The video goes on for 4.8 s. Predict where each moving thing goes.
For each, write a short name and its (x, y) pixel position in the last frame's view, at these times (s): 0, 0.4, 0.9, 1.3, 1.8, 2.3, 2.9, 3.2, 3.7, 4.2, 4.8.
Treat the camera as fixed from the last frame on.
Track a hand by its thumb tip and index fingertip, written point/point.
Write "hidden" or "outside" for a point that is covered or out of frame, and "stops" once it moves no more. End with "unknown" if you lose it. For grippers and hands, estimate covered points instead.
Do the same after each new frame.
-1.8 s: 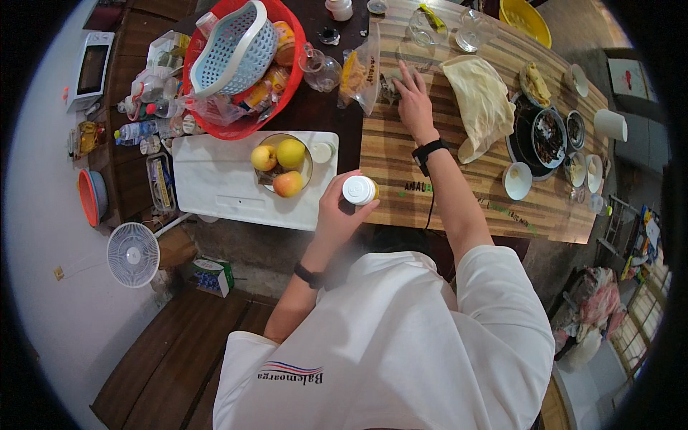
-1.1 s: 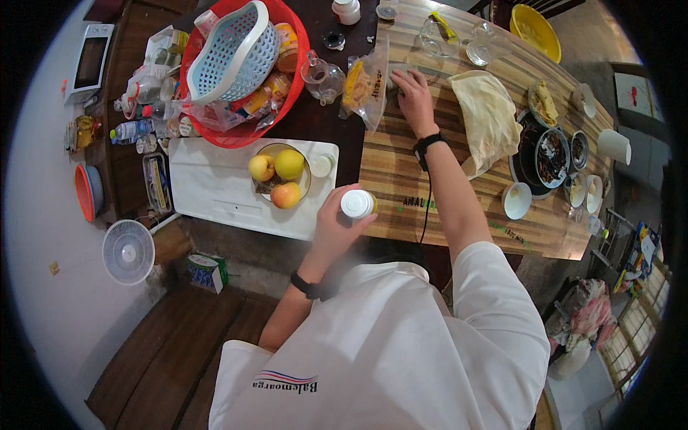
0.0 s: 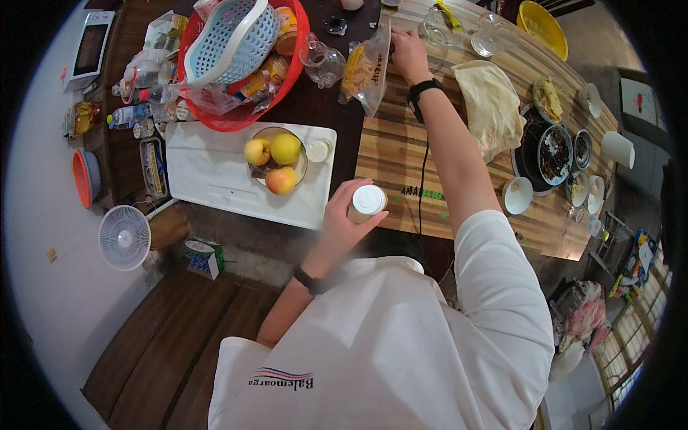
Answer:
small bottle with white cap: (367, 203) (358, 203) (325, 199) (333, 205) (402, 174) (437, 131) (448, 136) stops
gray cleaning rag: (391, 48) (399, 101) (391, 168) (391, 194) (445, 190) (466, 194) (444, 182) (398, 175) (338, 189) (335, 203) (347, 194)
left hand: (381, 212)/(371, 183) (372, 213)/(360, 183) (342, 209)/(328, 175) (347, 212)/(342, 182) (409, 186)/(408, 155) (442, 141)/(436, 116) (424, 164)/(418, 154) (386, 173)/(389, 167) (342, 188)/(340, 177) (329, 199)/(328, 192) (347, 203)/(338, 192)
right hand: (398, 46)/(385, 34) (414, 109)/(397, 91) (399, 182)/(385, 165) (403, 205)/(392, 185) (443, 197)/(454, 180) (465, 199)/(472, 185) (443, 190)/(448, 177) (394, 185)/(403, 165) (348, 206)/(348, 190) (417, 181)/(418, 197) (411, 178)/(422, 198)

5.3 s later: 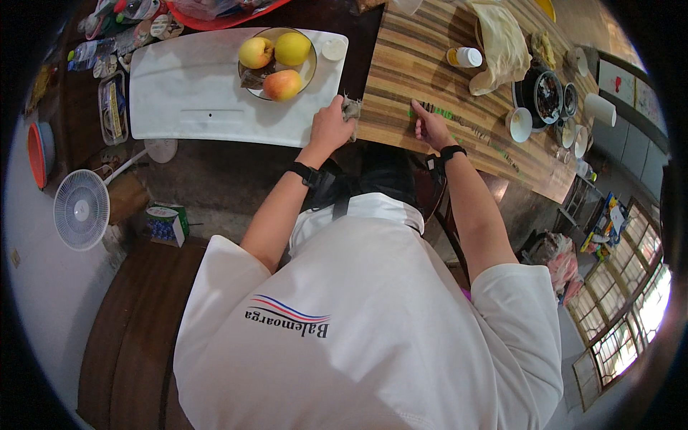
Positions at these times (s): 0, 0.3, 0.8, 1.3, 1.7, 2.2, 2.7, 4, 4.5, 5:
gray cleaning rag: (350, 110) (355, 90) (357, 98) (352, 115) (359, 71) (360, 77) (365, 82) (368, 35) (363, 70) (363, 50)
left hand: (352, 118)/(341, 106) (356, 96)/(345, 84) (357, 109)/(346, 89) (354, 125)/(345, 109) (361, 79)/(351, 63) (363, 88)/(352, 68) (365, 99)/(372, 89) (375, 53)/(384, 31) (369, 96)/(379, 81) (373, 70)/(379, 46)

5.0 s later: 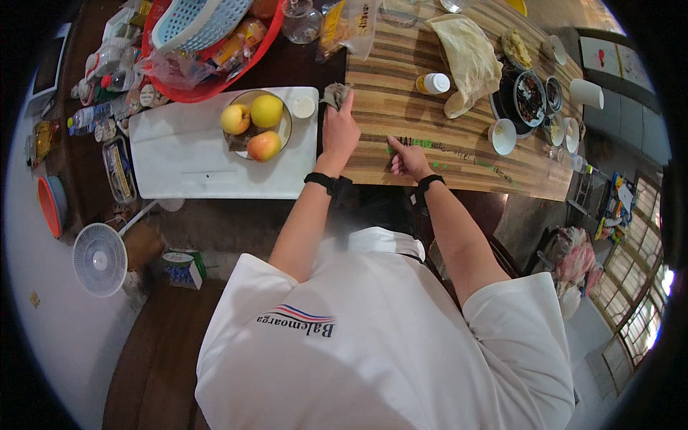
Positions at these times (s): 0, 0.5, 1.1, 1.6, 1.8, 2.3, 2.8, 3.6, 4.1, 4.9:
gray cleaning rag: (335, 96) (330, 61) (330, 107) (330, 128) (330, 131) (329, 131) (328, 132) (332, 115) (341, 82) (340, 109)
clear plastic bag of yellow snacks: (347, 29) (347, 29) (347, 29) (347, 29) (348, 25) (402, 9) (433, 36) (436, 43) stops
left hand: (347, 114)/(349, 89) (347, 78)/(344, 56) (345, 124)/(344, 98) (343, 147)/(345, 120) (342, 150)/(344, 123) (342, 149)/(344, 124) (342, 152)/(343, 125) (343, 137)/(345, 107) (351, 103)/(348, 75) (351, 136)/(354, 106)
right hand: (390, 137)/(396, 160) (387, 137)/(391, 163) (389, 137)/(391, 158) (371, 21)/(377, 43) (357, 15)/(368, 33) outside/(433, 6) (448, 24)/(454, 33) (397, 142)/(432, 108) (387, 143)/(427, 105) (388, 142)/(428, 103)

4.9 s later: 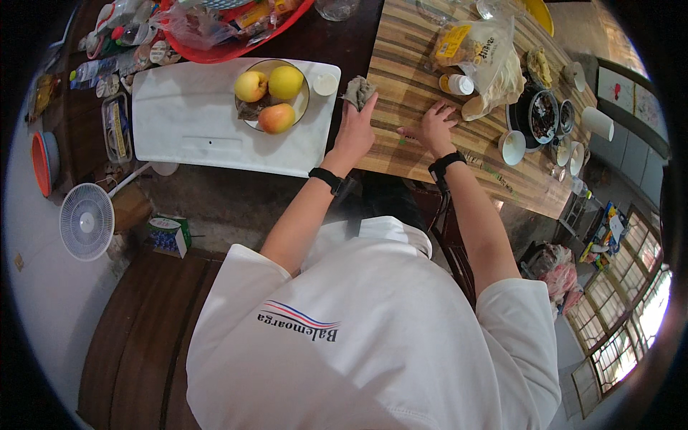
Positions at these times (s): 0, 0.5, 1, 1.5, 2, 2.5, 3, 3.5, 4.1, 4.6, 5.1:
small bottle with white cap: (456, 84) (456, 84) (456, 84) (456, 84) (456, 84) (456, 84) (456, 84) (445, 90) (443, 119) stops
gray cleaning rag: (359, 92) (354, 77) (358, 47) (348, 57) (341, 80) (350, 31) (353, 24) (344, 58) (343, 61) (352, 24) outside
left hand: (365, 121)/(374, 92) (358, 103)/(367, 78) (364, 70)/(370, 46) (354, 80)/(362, 56) (347, 100)/(355, 74) (355, 49)/(358, 27) (359, 44)/(363, 22) (352, 78)/(356, 53) (348, 82)/(352, 57) (358, 40)/(360, 19) (363, 11)/outside
right hand: (399, 133)/(445, 102) (395, 134)/(440, 104) (392, 131)/(437, 103) (406, 133)/(427, 100) (420, 142)/(420, 136) (424, 138)/(423, 137) (448, 112)/(456, 101) (439, 96)/(447, 78) (436, 120)/(444, 106) stops

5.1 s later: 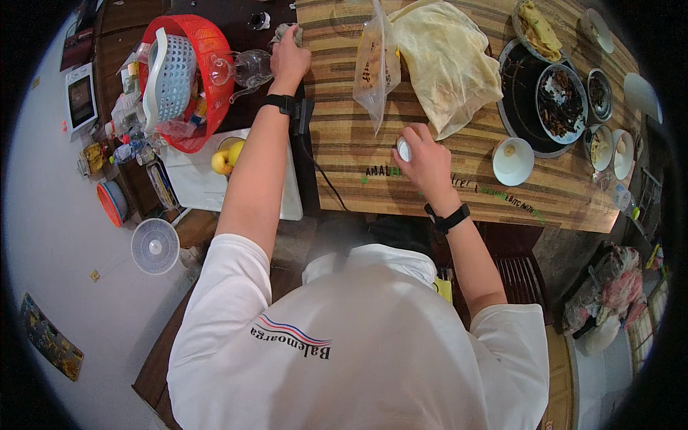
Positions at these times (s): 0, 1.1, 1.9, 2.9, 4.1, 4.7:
small bottle with white cap: (405, 148) (404, 145) (402, 148) (403, 144) (360, 146) (348, 157)
gray cleaning rag: (286, 35) (300, 130) (286, 52) (297, 113) (322, 200) (230, 217)
left hand: (300, 50)/(295, 27) (310, 147)/(307, 121) (295, 67)/(297, 44) (307, 126)/(307, 103) (324, 212)/(334, 197) (245, 225)/(235, 209)
right hand: (396, 150)/(405, 136) (395, 147)/(402, 131) (393, 148)/(403, 136) (394, 146)/(403, 131) (349, 150)/(361, 136) (340, 160)/(349, 143)

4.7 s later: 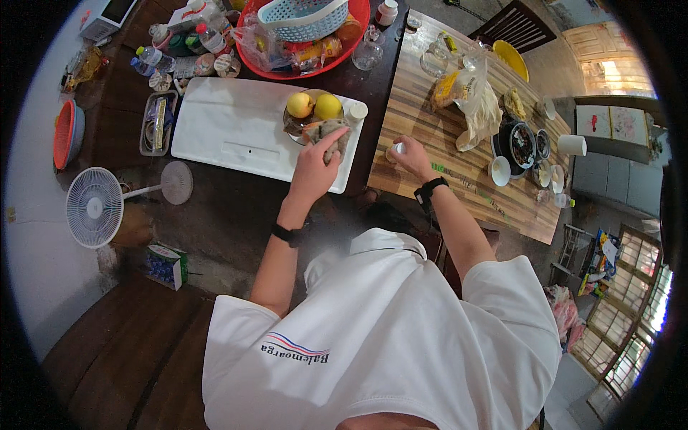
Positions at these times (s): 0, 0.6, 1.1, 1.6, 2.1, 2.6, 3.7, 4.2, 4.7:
small bottle with white cap: (396, 152) (402, 89) (406, 91) (412, 90) stops
gray cleaning rag: (327, 138) (295, 174) (321, 153) (365, 156) (342, 160) (343, 157) (329, 171) (334, 167) (388, 158)
clear plastic bag of yellow snacks: (457, 86) (457, 86) (457, 86) (457, 86) (457, 86) (465, 71) (399, 57) stops
left hand: (338, 153)/(348, 128) (307, 184)/(304, 160) (330, 166)/(332, 141) (359, 173)/(375, 152) (345, 175)/(355, 151) (346, 170)/(356, 145) (336, 184)/(342, 159) (341, 182)/(345, 158) (386, 172)/(375, 128)
right hand: (391, 151)/(397, 143) (397, 87)/(404, 83) (400, 97)/(410, 83) (389, 165)/(391, 162) (466, 87)/(477, 100) (471, 68)/(476, 74) (402, 42)/(409, 50) (412, 60)/(423, 70) (392, 172)/(399, 161)

